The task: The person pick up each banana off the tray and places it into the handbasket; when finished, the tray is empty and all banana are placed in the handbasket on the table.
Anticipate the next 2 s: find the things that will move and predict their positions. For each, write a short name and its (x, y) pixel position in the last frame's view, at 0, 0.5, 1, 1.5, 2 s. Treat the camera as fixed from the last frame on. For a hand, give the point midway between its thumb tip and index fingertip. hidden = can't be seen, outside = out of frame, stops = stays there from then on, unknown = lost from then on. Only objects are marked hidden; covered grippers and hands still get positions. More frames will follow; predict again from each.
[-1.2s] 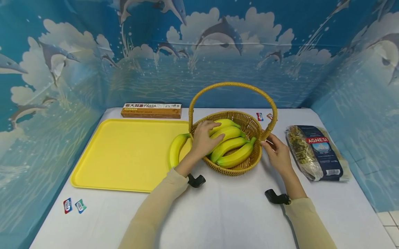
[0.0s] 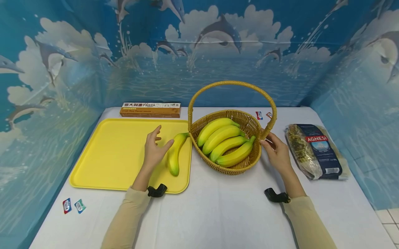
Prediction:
yellow banana: (174, 151) (174, 150) (167, 148) (178, 145) (222, 134)
left hand: (173, 133) (181, 144) (175, 142) (189, 137) (233, 127)

